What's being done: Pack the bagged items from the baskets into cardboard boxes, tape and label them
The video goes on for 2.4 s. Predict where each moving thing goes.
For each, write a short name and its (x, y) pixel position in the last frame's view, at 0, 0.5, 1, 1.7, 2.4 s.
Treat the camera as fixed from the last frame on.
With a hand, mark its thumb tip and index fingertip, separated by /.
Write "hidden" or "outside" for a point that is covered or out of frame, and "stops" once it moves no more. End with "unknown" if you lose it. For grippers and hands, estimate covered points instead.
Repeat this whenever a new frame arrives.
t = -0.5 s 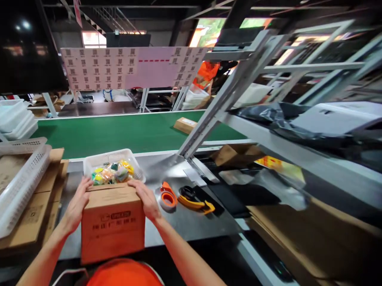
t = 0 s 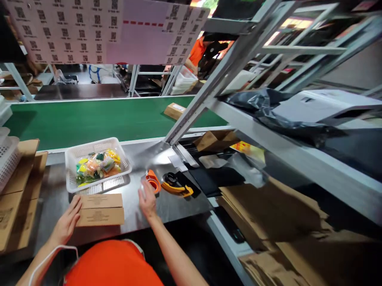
small brown cardboard box: (100, 210) (102, 213) (94, 216) (92, 217) (89, 220)
orange tape dispenser: (153, 182) (145, 189) (107, 212) (109, 210) (90, 212)
left hand: (77, 215)/(83, 203) (79, 214)/(85, 203) (80, 212)/(85, 208) (74, 199)/(75, 206) (57, 202)/(60, 207)
right hand: (139, 192)/(139, 184) (146, 191)/(145, 180) (116, 215)/(101, 208) (117, 219)/(102, 207) (97, 219)/(87, 207)

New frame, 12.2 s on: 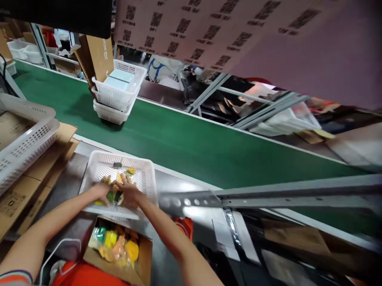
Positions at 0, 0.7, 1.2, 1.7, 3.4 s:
handful of colorful bagged items: (116, 193) (126, 178) (116, 240) (113, 238) (115, 244)
left hand: (105, 205)/(116, 181) (114, 175)/(120, 174) (107, 260)/(120, 236) (106, 245)/(108, 243) (112, 243)/(114, 238)
right hand: (125, 207)/(115, 182) (131, 183)/(128, 170) (112, 260)/(117, 231) (115, 255)/(116, 226) (119, 246)/(124, 240)

